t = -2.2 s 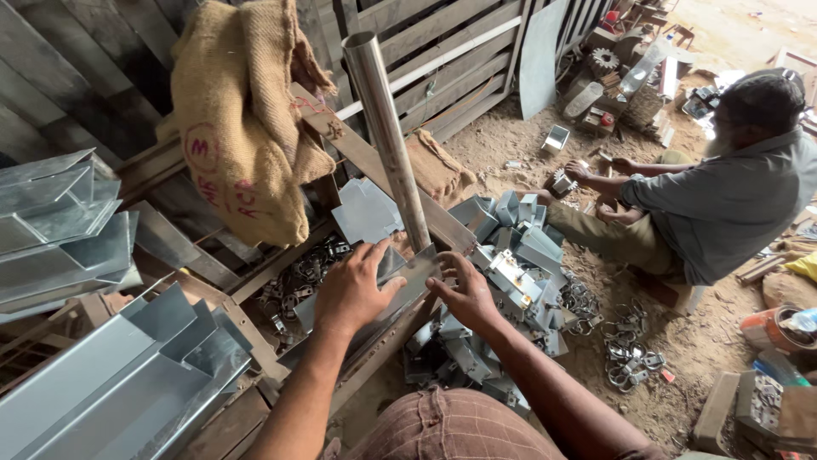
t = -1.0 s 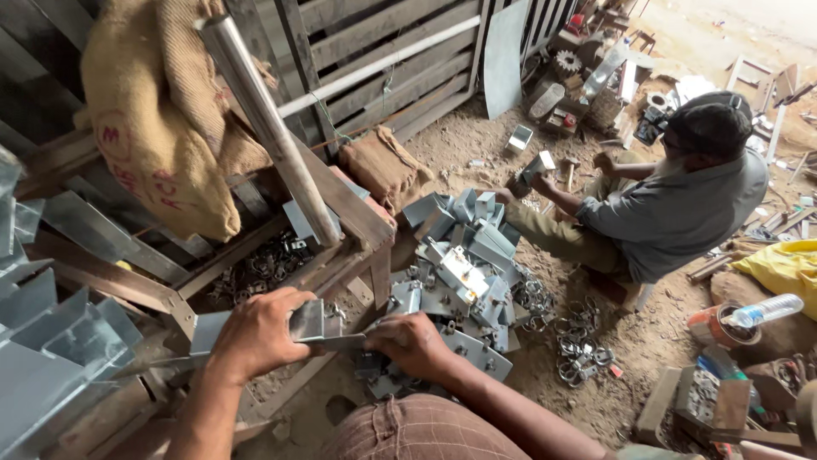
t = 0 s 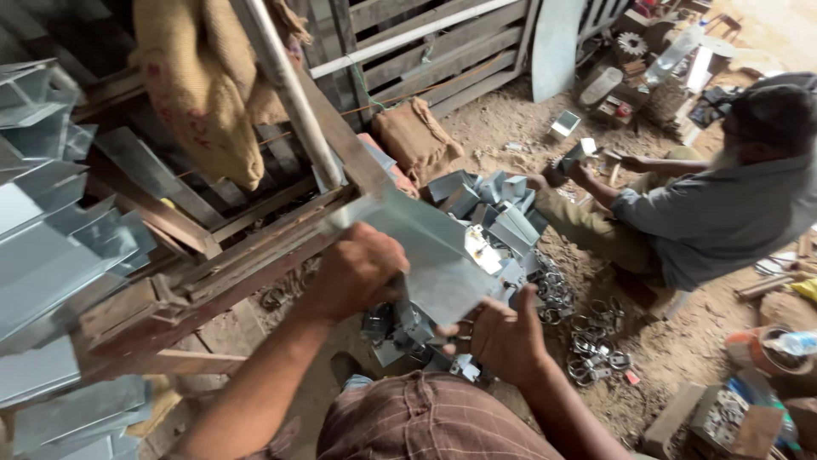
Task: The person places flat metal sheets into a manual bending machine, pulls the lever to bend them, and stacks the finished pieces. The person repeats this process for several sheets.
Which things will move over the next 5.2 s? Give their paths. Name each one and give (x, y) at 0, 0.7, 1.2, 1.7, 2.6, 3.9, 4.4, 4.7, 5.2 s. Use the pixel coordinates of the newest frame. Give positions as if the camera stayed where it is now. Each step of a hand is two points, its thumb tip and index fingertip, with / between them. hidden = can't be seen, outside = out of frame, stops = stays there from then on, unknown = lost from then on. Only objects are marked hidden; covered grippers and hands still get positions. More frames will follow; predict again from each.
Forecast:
long bent metal sheet: (428, 256) (424, 267) (411, 278) (406, 294) (377, 314) (211, 344) outside outside (69, 416)
left hand: (411, 285)/(393, 263) (365, 292)/(387, 281) (390, 316)/(387, 286) (377, 322)/(385, 306) (350, 334)/(351, 334) (223, 403)/(220, 358) outside outside (105, 431)/(116, 373)
right hand: (522, 289)/(462, 317) (467, 315)/(447, 292) (457, 329)/(436, 306) (451, 340)/(434, 320) (497, 339)/(470, 342) (420, 321)/(407, 330) (363, 345)/(365, 348) (355, 360)/(361, 355) (354, 371)/(355, 382)

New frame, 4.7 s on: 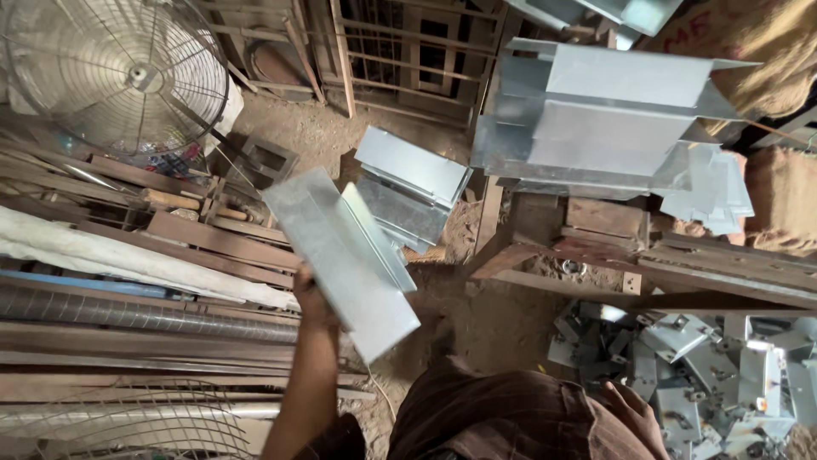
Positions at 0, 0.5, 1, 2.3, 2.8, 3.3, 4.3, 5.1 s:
long bent metal sheet: (342, 262) (393, 219) (387, 206) (383, 220) stops
notched cross-shaped metal sheet: (343, 265) (343, 265) (343, 265) (346, 253) (343, 256) (354, 304) (704, 427) (746, 365)
left hand: (325, 272)/(361, 223) (393, 248)/(428, 216) (385, 235)/(397, 208) (343, 274)/(336, 284) (333, 271)/(332, 280) (342, 318)/(343, 320) (630, 425)/(626, 421) (606, 305)/(614, 309)
right hand: (607, 383)/(602, 378) (610, 395)/(586, 396) (601, 395)/(581, 401) unknown

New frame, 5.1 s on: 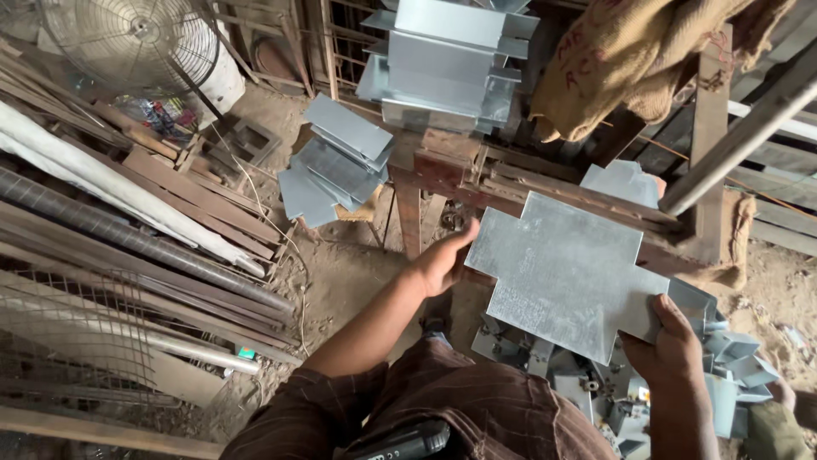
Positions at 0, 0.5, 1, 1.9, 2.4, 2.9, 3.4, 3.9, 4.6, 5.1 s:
notched cross-shaped metal sheet: (564, 275) (542, 275) (550, 275) (558, 283) (561, 280) (562, 284) (563, 283) (571, 276) (557, 264) (550, 257)
left hand: (471, 223)/(490, 240) (493, 251)/(493, 257) (496, 239)/(496, 251) (505, 246)/(508, 253) (509, 244)/(510, 252) (510, 242)/(510, 250) (513, 239)/(512, 248) (512, 236)/(509, 246) (506, 220)/(503, 228) (505, 222)/(502, 223)
right hand: (660, 297)/(646, 292) (633, 302)/(614, 301) (632, 304)/(622, 299) (632, 301)/(606, 299) (634, 301)/(604, 300) (634, 298)/(608, 296) (636, 284)/(616, 285) (639, 272)/(615, 275) (623, 274)/(602, 271) (622, 288)/(607, 290)

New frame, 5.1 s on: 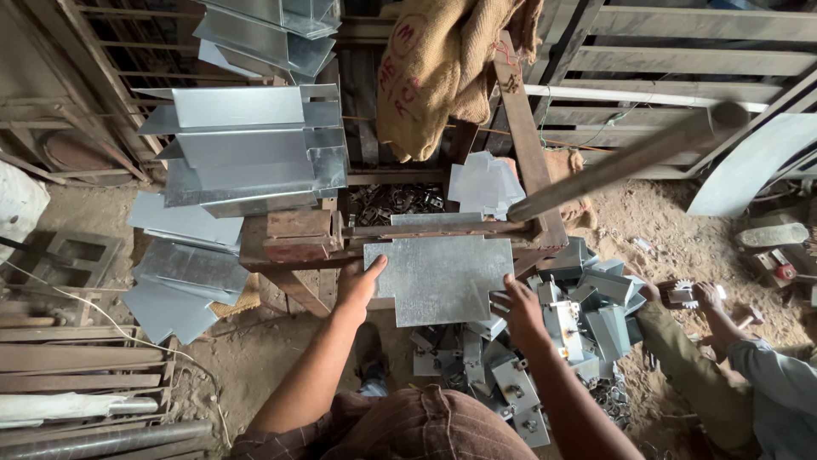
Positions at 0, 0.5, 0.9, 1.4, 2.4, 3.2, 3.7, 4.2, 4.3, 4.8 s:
right hand: (508, 275)/(499, 278) (494, 252)/(489, 256) (496, 252)/(491, 259) (497, 252)/(493, 259) (495, 248)/(489, 254) stops

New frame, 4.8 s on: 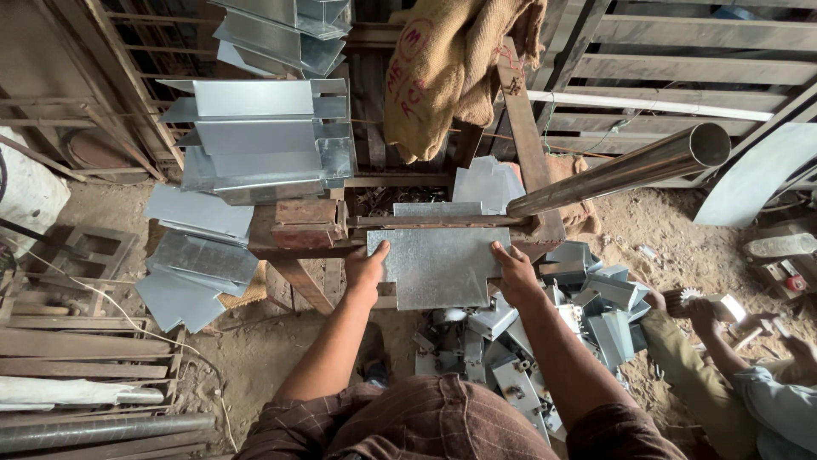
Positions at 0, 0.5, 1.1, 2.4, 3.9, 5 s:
right hand: (494, 246)/(490, 248) (496, 245)/(491, 248) (495, 244)/(489, 247) (491, 238)/(488, 243) (708, 157)/(676, 155) (710, 82)/(684, 122)

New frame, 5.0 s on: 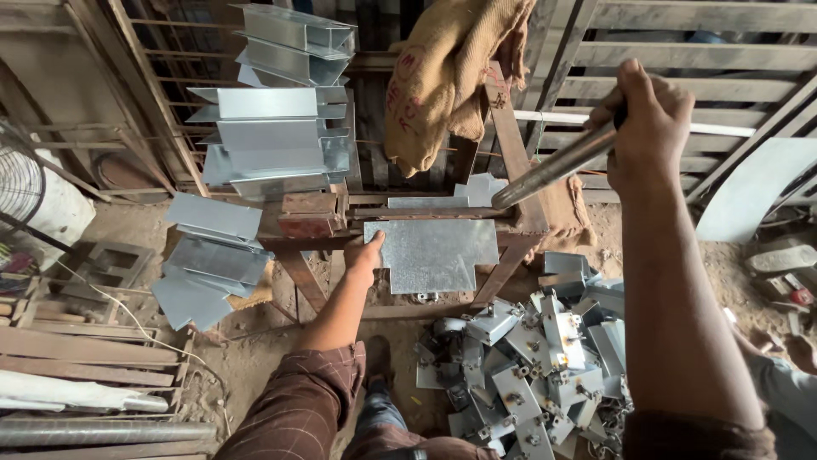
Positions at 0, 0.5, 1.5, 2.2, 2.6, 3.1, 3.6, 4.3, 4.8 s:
notched cross-shaped metal sheet: (430, 249) (434, 247) (435, 248) (428, 244) (436, 237) (428, 249) (434, 204) (436, 191) (440, 216)
steel pipe lever of the bending machine: (578, 153) (578, 148) (584, 172) (560, 264) (541, 242) (518, 299) (571, 165) (533, 85) (533, 85)
left hand: (383, 231)/(380, 234) (386, 231)/(383, 240) (388, 234)/(386, 237) (382, 237)/(378, 251) (382, 260)/(368, 252) (448, 278)/(458, 245) (470, 208)/(450, 206) (478, 173)/(451, 161) (461, 208)/(433, 188)
right hand: (636, 60)/(620, 95) (643, 51)/(632, 88) (652, 103)/(635, 132) (618, 327)/(599, 344) (563, 302)/(558, 271) (518, 359)/(534, 325) (638, 195)/(598, 180) (484, 200)/(495, 201) (488, 242)/(498, 231)

